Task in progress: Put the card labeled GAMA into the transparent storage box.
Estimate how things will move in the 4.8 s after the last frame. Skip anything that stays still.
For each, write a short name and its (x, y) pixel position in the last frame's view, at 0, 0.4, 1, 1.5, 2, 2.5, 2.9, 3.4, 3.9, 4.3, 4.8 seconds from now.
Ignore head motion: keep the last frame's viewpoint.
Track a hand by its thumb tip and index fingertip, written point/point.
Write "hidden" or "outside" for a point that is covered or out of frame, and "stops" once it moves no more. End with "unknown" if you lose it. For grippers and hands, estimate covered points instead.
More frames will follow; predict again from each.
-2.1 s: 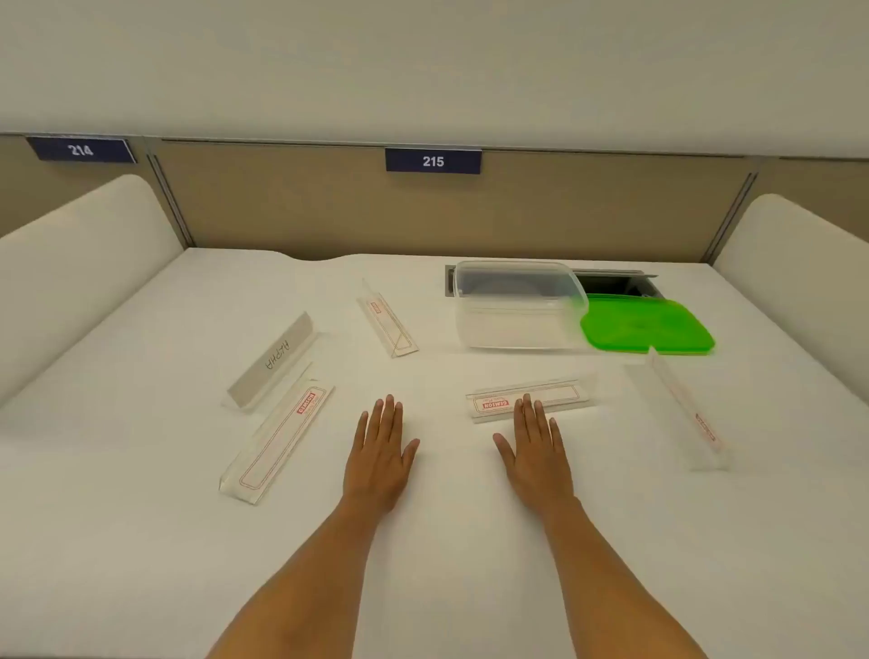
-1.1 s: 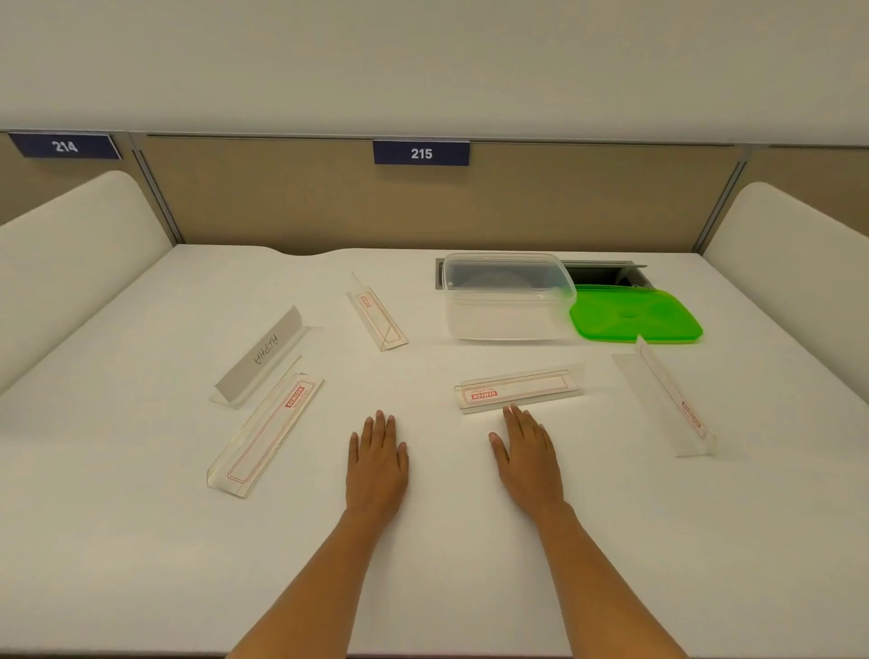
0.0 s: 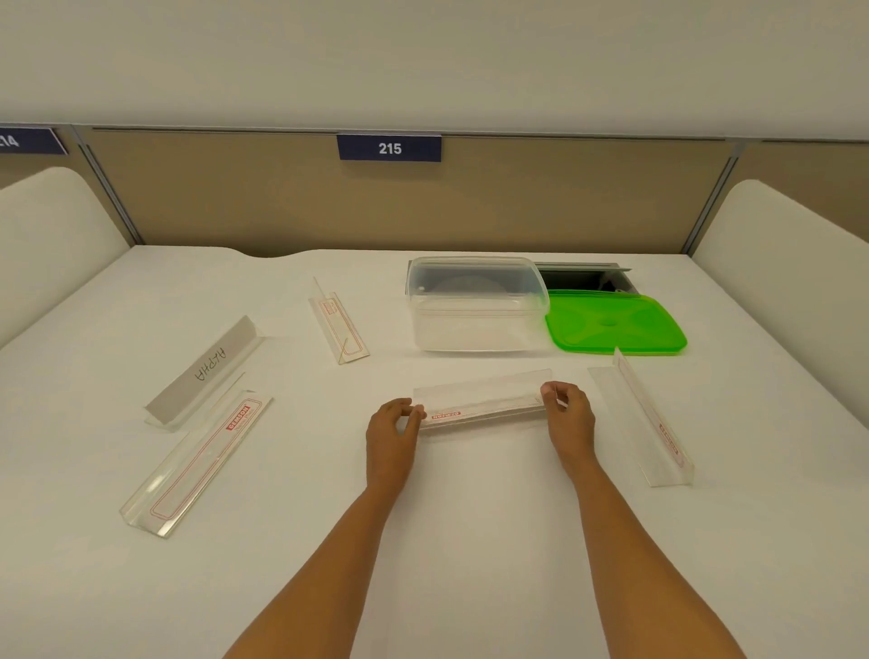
GAMA name card in clear holder: (485, 401) (465, 359) (425, 324) (444, 295) (479, 269) (479, 265) (474, 284) (474, 298) stops
left hand: (417, 407)/(424, 412) (388, 347)/(402, 356) (341, 288)/(348, 315) (380, 283)/(377, 279) (423, 257)/(418, 255) (434, 255)/(427, 250) (435, 272)/(424, 265) (439, 285)/(428, 276) (438, 295)/(427, 282) (436, 292)/(428, 286) (440, 285)/(438, 289)
right hand: (546, 388)/(546, 386) (534, 338)/(542, 323) (488, 312)/(493, 298) (506, 283)/(507, 277) (534, 256)/(530, 248) (526, 254)/(526, 248) (517, 270)/(513, 265) (523, 277)/(516, 278) (519, 283)/(511, 280) stops

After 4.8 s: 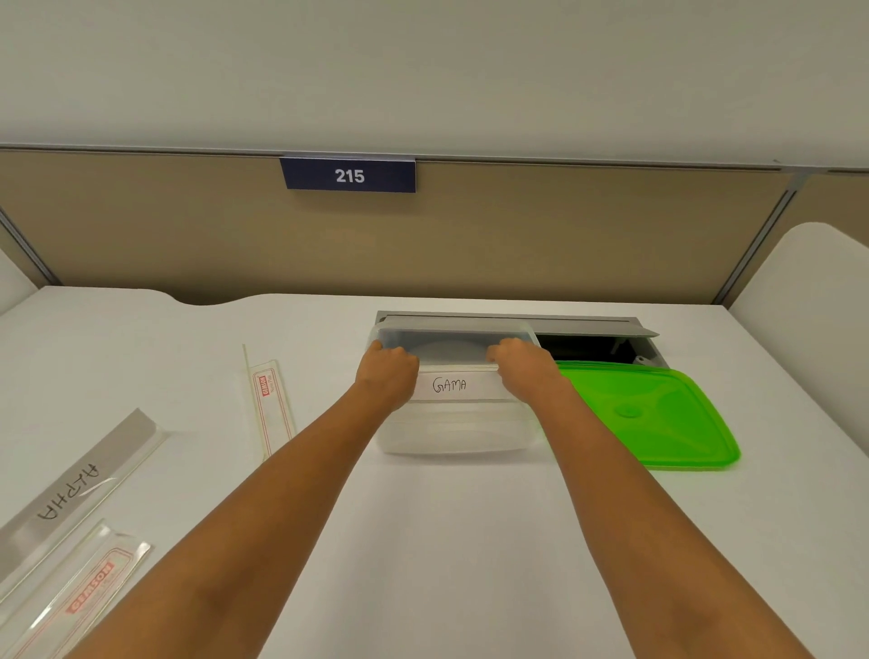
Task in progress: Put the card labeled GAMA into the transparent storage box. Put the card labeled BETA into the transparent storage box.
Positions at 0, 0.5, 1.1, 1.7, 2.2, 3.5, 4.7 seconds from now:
BETA name card in clear holder: (272, 404) (272, 404) (272, 404) (268, 413) (244, 375) (337, 345) (452, 357)
left hand: (406, 362)/(405, 364) (342, 339)/(343, 317) (222, 364)/(224, 354) (243, 351)/(243, 345) (194, 328)/(209, 323) (258, 311)/(259, 307) (409, 369)/(405, 336)
right hand: (512, 360)/(496, 352) (407, 347)/(401, 333) (301, 413)/(304, 391) (238, 463)/(274, 440) (280, 408)/(272, 413) (418, 326)/(422, 304) (499, 360)/(489, 330)

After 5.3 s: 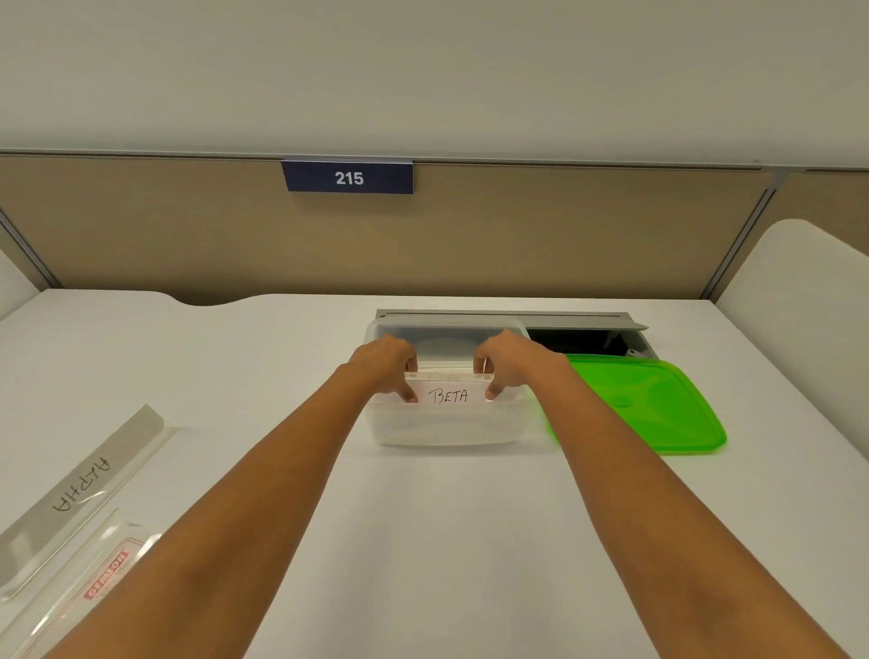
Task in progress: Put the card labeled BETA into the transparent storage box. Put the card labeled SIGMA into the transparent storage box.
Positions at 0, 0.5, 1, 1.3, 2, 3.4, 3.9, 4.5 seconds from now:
BETA name card in clear holder: (449, 394) (451, 413) stops
SIGMA name card in clear holder: hidden hidden hidden hidden hidden (694, 569) (627, 521) (551, 458)
left hand: (417, 400)/(411, 369) (416, 409)/(411, 393) (408, 400)/(410, 383) (398, 394)/(405, 386) (420, 367)/(397, 398) (664, 580)/(641, 556) (585, 477)/(580, 472) (501, 430)/(501, 413)
right hand: (487, 397)/(479, 371) (494, 396)/(478, 389) (501, 395)/(481, 388) (503, 394)/(484, 386) (497, 372)/(499, 379) (696, 570)/(680, 534) (623, 538)/(624, 479) (625, 447)/(627, 429)

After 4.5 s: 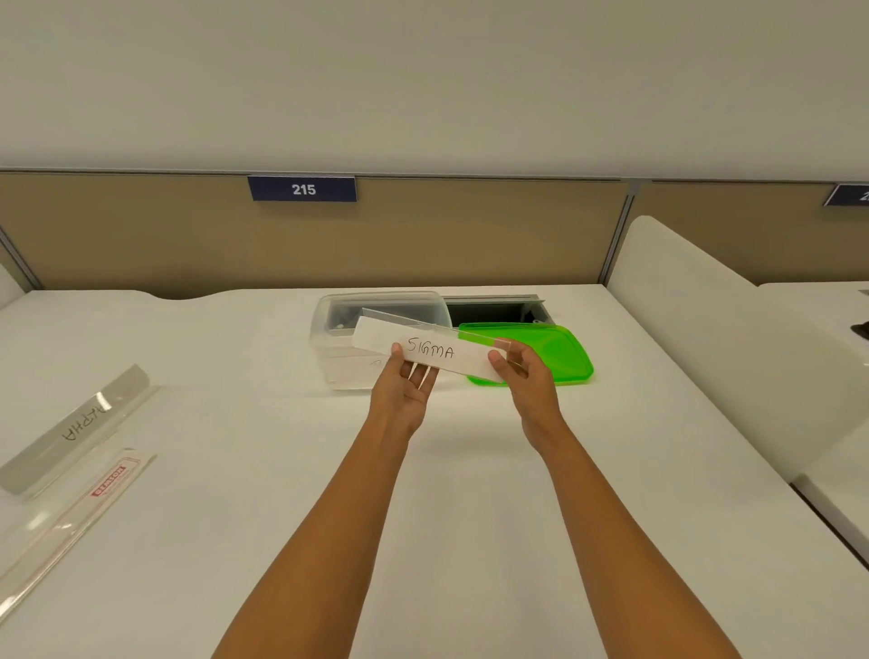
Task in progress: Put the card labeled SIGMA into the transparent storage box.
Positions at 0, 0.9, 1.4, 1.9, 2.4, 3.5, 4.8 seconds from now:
SIGMA name card in clear holder: (429, 347) (378, 320) (381, 294) (382, 311) (382, 327) (383, 339) (381, 340)
left hand: (407, 347)/(413, 343) (330, 320)/(328, 305) (337, 295)/(343, 279) (340, 314)/(343, 306) (346, 325)/(348, 313) (351, 337)/(352, 318) (177, 331)/(183, 325)
right hand: (491, 352)/(494, 342) (437, 308)/(434, 299) (432, 285)/(424, 277) (429, 297)/(420, 292) (429, 305)/(421, 304) (429, 319)/(420, 316) (269, 329)/(267, 320)

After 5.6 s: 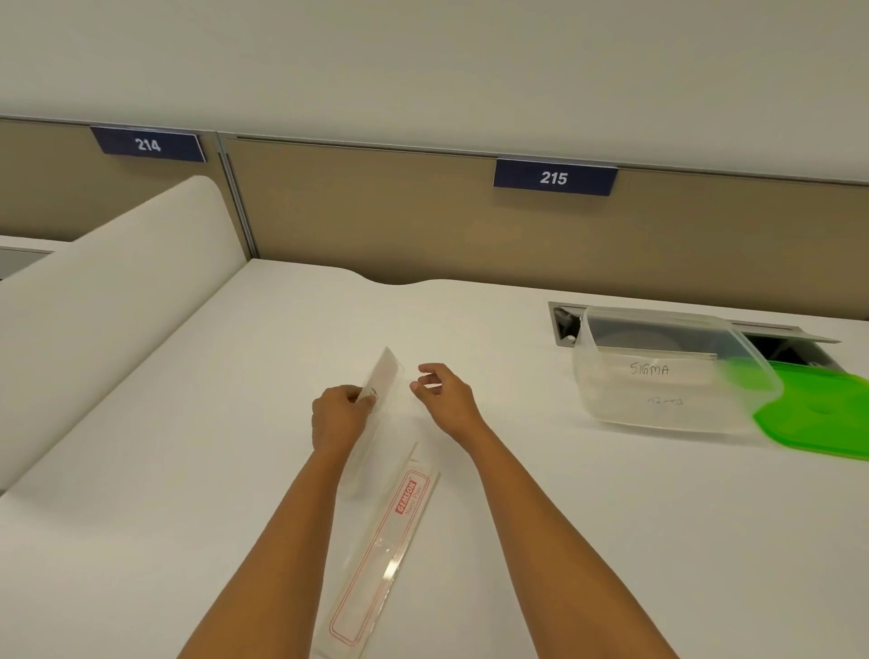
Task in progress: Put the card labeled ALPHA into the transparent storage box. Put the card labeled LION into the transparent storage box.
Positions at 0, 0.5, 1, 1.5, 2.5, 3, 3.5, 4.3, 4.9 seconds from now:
ALPHA name card in clear holder: (371, 405) (384, 332) (461, 331) (578, 329) (691, 364) (673, 393) (671, 400) stops
left hand: (367, 395)/(366, 396) (383, 324)/(381, 320) (431, 317)/(386, 323) (532, 316)/(507, 299) (659, 364)/(628, 339) (639, 382)/(619, 365) (646, 379)/(622, 368) (668, 386)/(638, 371) (433, 474)/(413, 441)
right hand: (415, 382)/(419, 369) (443, 326)/(437, 335) (521, 333)/(512, 322) (644, 323)/(626, 314) (741, 368)/(724, 347) (725, 390)/(703, 375) (723, 382)/(698, 379) (736, 388)/(724, 377) (539, 471)/(530, 442)

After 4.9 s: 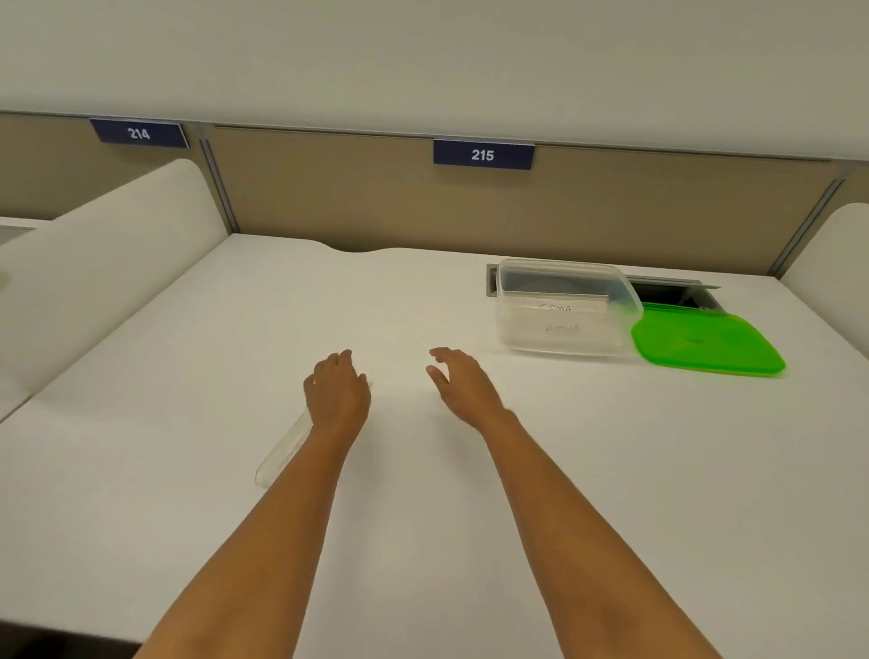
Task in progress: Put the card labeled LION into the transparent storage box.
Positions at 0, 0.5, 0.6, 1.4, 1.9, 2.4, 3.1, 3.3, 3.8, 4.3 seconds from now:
LION name card in clear holder: (299, 442) (338, 398) (338, 383) (468, 318) (525, 313) (555, 271) (575, 272) (571, 281) (561, 300) (559, 303)
left hand: (356, 371)/(343, 351) (313, 371)/(321, 372) (322, 362)/(329, 361) (399, 266)/(394, 264) (498, 319)/(493, 291) (524, 278)/(517, 253) (553, 275)/(546, 256) (551, 283)/(542, 264) (542, 303)/(535, 285) (541, 305)/(534, 287)
right hand: (434, 366)/(434, 351) (375, 389)/(386, 373) (378, 373)/(393, 363) (488, 326)/(491, 314) (538, 315)/(538, 297) (588, 277)/(581, 257) (604, 277)/(596, 261) (599, 284)/(593, 269) (590, 301)/(582, 288) (585, 305)/(579, 291)

